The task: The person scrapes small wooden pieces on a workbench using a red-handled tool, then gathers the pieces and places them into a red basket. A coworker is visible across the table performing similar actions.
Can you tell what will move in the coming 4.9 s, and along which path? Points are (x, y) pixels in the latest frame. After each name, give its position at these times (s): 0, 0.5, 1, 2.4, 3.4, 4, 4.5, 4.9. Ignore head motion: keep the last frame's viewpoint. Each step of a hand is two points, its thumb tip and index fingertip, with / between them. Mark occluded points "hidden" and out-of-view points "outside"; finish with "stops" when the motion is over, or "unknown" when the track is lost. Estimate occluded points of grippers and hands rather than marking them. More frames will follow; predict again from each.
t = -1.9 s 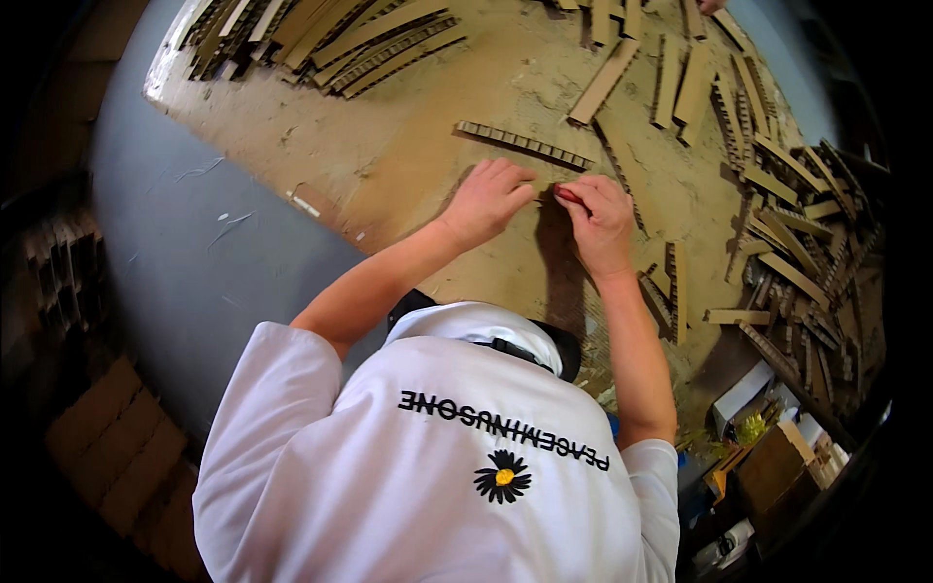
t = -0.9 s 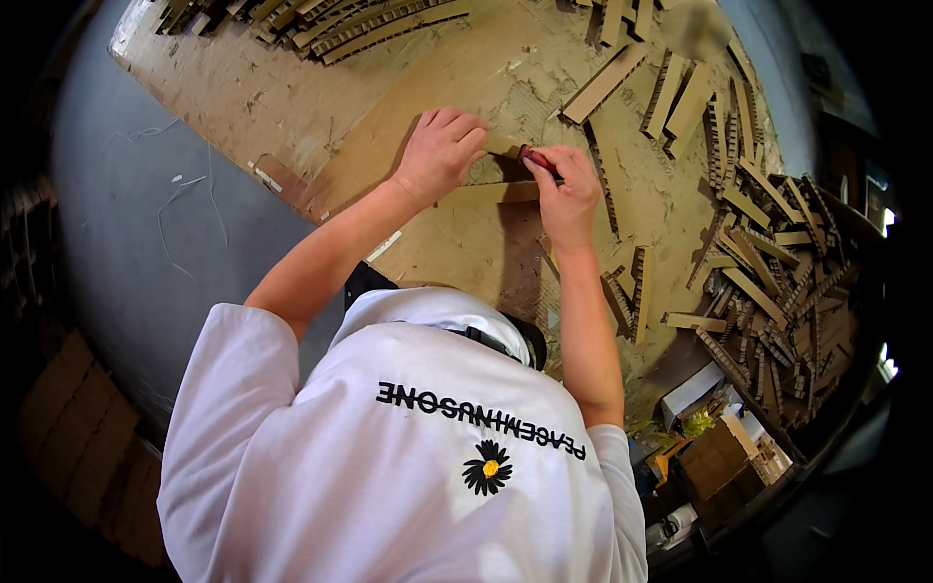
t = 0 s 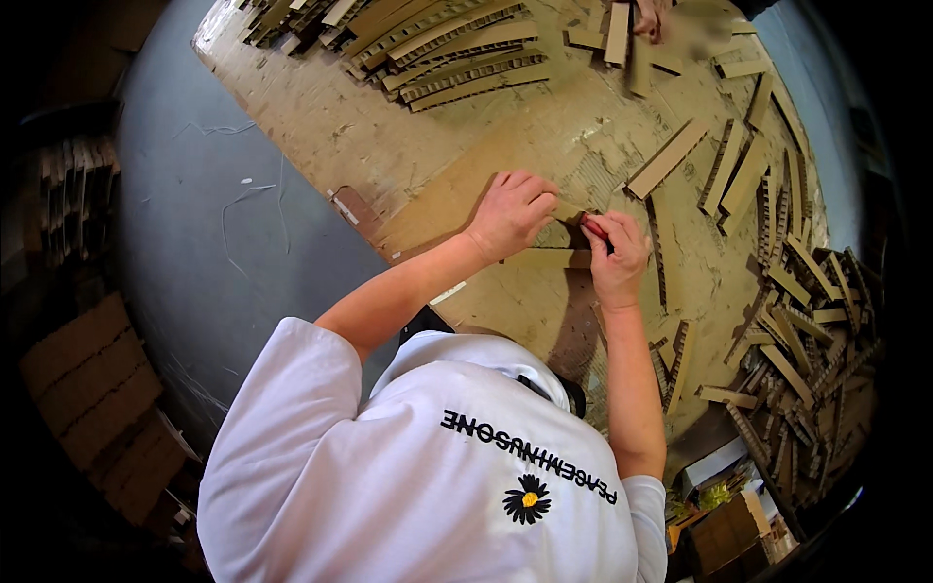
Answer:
red-handled scraper: (593, 226) (631, 231) (584, 262) (581, 263) (633, 362) (618, 367) (614, 354) (611, 353)
tan slotted strip: (665, 251) (665, 251) (665, 251) (665, 251) (665, 251) (665, 251) (665, 251) (684, 328)
left hand: (546, 220)/(550, 209) (533, 186)/(534, 176) (537, 254)/(543, 227) (527, 257)/(533, 233) (433, 62)/(453, 34) (584, 329)/(616, 319) (625, 244)/(653, 237) (616, 243)/(640, 243)
right hand: (587, 229)/(593, 220) (616, 236)/(624, 227) (583, 268)/(585, 259) (585, 266)/(587, 260) (629, 364)/(640, 359) (613, 363)/(622, 363) (608, 354)/(616, 353) (606, 354)/(614, 352)

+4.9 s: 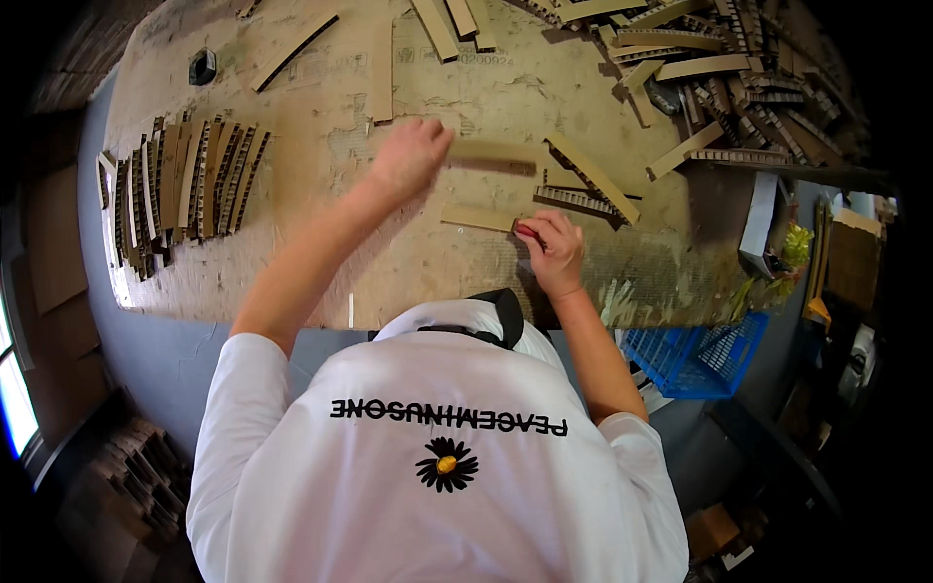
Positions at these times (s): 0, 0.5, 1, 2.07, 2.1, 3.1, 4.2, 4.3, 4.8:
red-handled scraper: (525, 230) (530, 186) (507, 175) (502, 176) (501, 174) (599, 174) (581, 187) (582, 185) (606, 174)
tan slotted strip: (485, 152) (478, 174) (468, 175) (454, 176) (454, 176) (256, 159) hidden hidden hidden
tan slotted strip: (478, 219) (478, 219) (478, 219) (491, 224) (490, 223) (242, 152) hidden hidden hidden
tan slotted strip: (593, 179) (593, 179) (593, 179) (593, 179) (593, 179) (593, 179) (569, 163) (570, 162) (577, 187)
tan slotted strip: (576, 203) (576, 203) (576, 203) (576, 203) (576, 203) (576, 203) (576, 203) (576, 203) (573, 162)
left hand: (430, 156)/(447, 136) (451, 187)/(455, 161) (451, 187)/(456, 163) (467, 235)/(472, 212) (462, 231)/(467, 209) (237, 199)/(211, 179) (550, 160)/(558, 148) (550, 158)/(556, 148) (543, 193)/(550, 176)
right hand: (522, 236)/(524, 228) (523, 191)/(527, 183) (502, 178)/(505, 170) (500, 180)/(501, 173) (499, 179)/(501, 173) (589, 173)/(596, 167) (577, 190)/(583, 181) (582, 188)/(589, 179) (601, 176)/(605, 169)

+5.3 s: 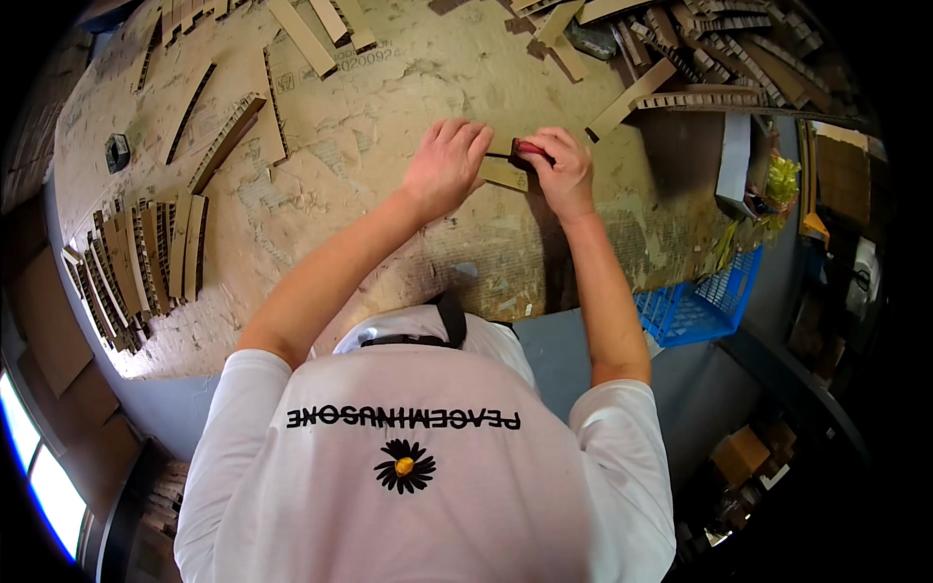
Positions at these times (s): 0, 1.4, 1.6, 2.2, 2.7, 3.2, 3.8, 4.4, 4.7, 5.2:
red-handled scraper: (529, 149) (425, 133) (403, 166) (345, 196) (347, 191) (346, 194) (398, 184) (354, 151) (341, 154) (339, 159)
tan slotted strip: (270, 109) (270, 109) (270, 109) (270, 109) (270, 109) (270, 109) (270, 109) (296, 177) (279, 186) (243, 202)
tan slotted strip: (227, 143) (229, 136) (257, 122) (329, 201) (330, 199) (332, 200) hidden hidden hidden hidden
left hand: (481, 177)/(489, 134) (207, 175)/(185, 155) (240, 171)/(234, 145) (323, 220)/(315, 204) (324, 219)/(314, 201) (327, 218)/(314, 199) (188, 218)/(161, 220) (307, 204)/(298, 178) (311, 201)/(302, 174) (193, 134)/(179, 122)
right hand: (522, 153)/(526, 145) (417, 135)/(419, 127) (396, 168)/(401, 157) (342, 200)/(338, 192) (345, 197)/(342, 190) (341, 198)/(340, 191) (388, 187)/(397, 180) (351, 158)/(349, 148) (341, 161)/(335, 151) (341, 163)/(335, 156)

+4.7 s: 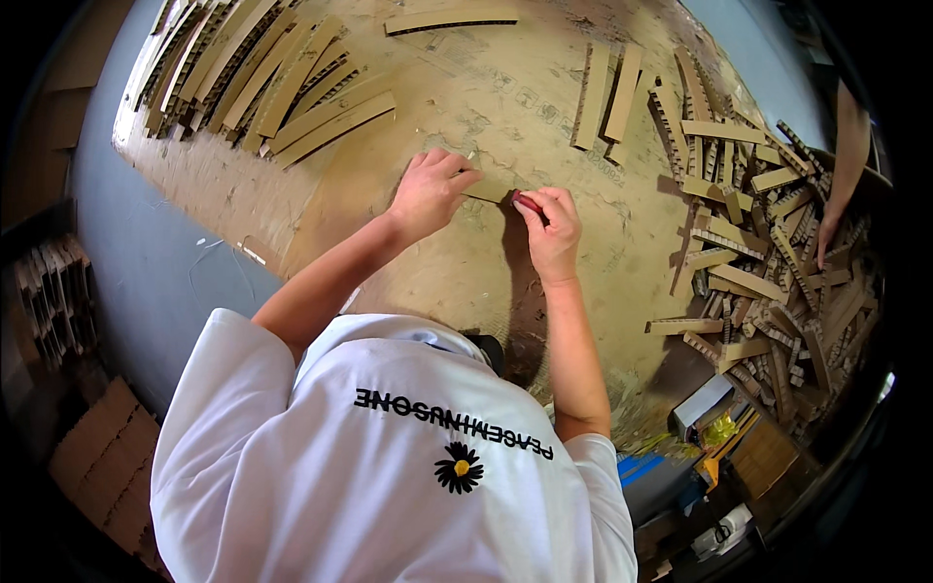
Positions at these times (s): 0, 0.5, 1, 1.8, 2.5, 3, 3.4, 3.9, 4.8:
red-handled scraper: (526, 203) (521, 203) (523, 204) (507, 120) (507, 120) (610, 246) (546, 258) (561, 306) (511, 272)
curved tan slotted strip: (452, 19) (454, 19) (490, 119) (474, 117) (476, 116) (481, 191) hidden hidden hidden
tan slotted strip: hidden hidden hidden hidden hidden (550, 208) (550, 208) (565, 237) (518, 274)
left hand: (461, 199)/(479, 177) (428, 36)/(431, 14) (453, 127)/(471, 104) (457, 129)/(475, 105) (460, 128)/(477, 105) (447, 219)/(457, 183) (264, 104)/(235, 75) (516, 187)/(542, 175) (541, 220)/(566, 204)
right hand: (520, 205)/(526, 196) (517, 206)/(522, 200) (519, 208)/(524, 200) (501, 124)/(505, 116) (501, 122)/(506, 115) (611, 244)/(612, 234) (545, 259)/(548, 252) (553, 303)/(558, 299) (504, 273)/(512, 270)

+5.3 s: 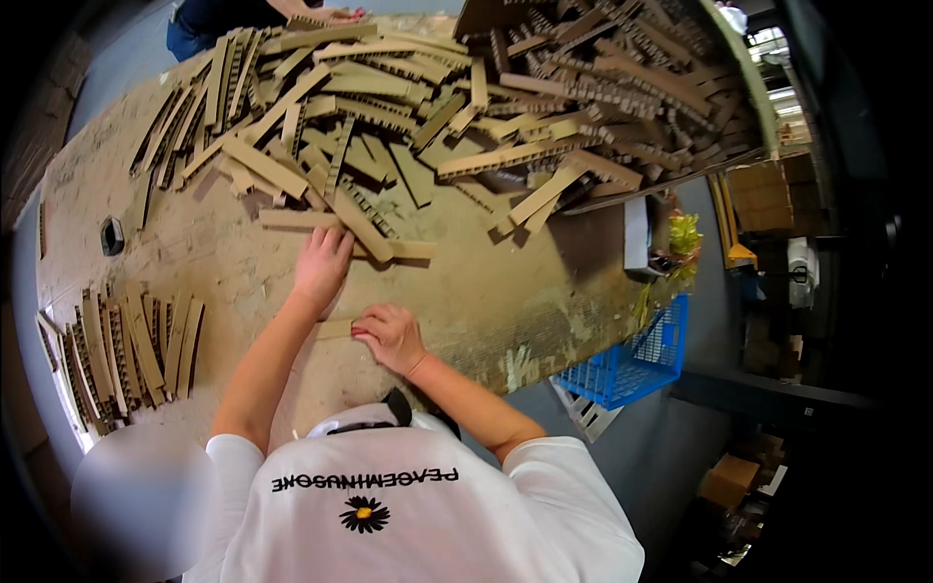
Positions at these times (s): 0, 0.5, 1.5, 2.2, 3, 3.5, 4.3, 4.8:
red-handled scraper: (360, 331) (389, 318) (427, 292) (389, 283) (377, 286) (374, 278) (375, 309) (372, 309)
tan slotted strip: (382, 249) (340, 301) (355, 307) (355, 307) (355, 307) (355, 307) (343, 307) (343, 307)
tan slotted strip: (360, 224) (360, 224) (375, 282) (360, 277) (357, 281) (348, 282) stops
tan slotted strip: (299, 220) (299, 220) (299, 220) (299, 220) (299, 220) (299, 220) (299, 220) (311, 243)
left hand: (344, 258)/(349, 238) (329, 308)/(336, 292) (355, 292)/(361, 269) (354, 290)/(358, 272) (345, 293)/(349, 275) (334, 295)/(332, 287) (341, 306)/(340, 299) (304, 244)/(312, 222)
right hand: (359, 336)/(360, 332) (382, 322)/(383, 314) (420, 296)/(424, 289) (384, 287)/(385, 280) (373, 288)/(376, 285) (373, 281)/(374, 280) (371, 313)/(372, 307) (369, 314)/(370, 308)

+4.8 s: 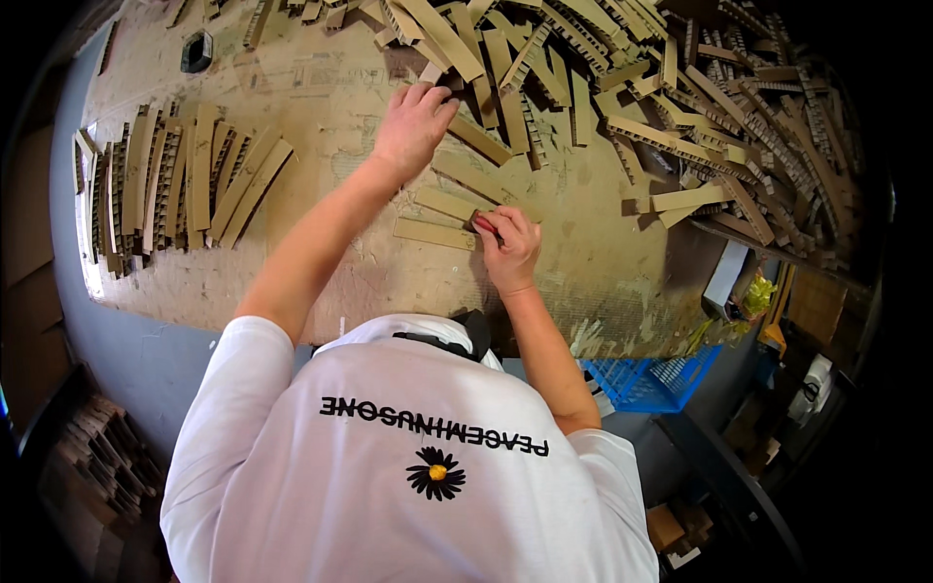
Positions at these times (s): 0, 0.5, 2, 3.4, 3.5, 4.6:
red-handled scraper: (484, 222) (485, 220) (516, 177) hidden hidden hidden
tan slotted strip: (464, 130) (507, 176) (495, 167) hidden hidden hidden
bunch of tan slotted strips: (178, 182) (178, 182) (178, 182) (134, 211) (136, 213) (143, 191)
left hand: (439, 126)/(458, 107) (477, 167)/(491, 155) (475, 164)/(484, 156) (81, 200)/(69, 212) (83, 199)/(73, 212) (104, 220)/(116, 198)
right hand: (479, 226)/(483, 220) (487, 220)/(492, 214) (510, 178)/(515, 175) (272, 170)/(323, 148) (270, 170)/(320, 148) (266, 166)/(311, 149)

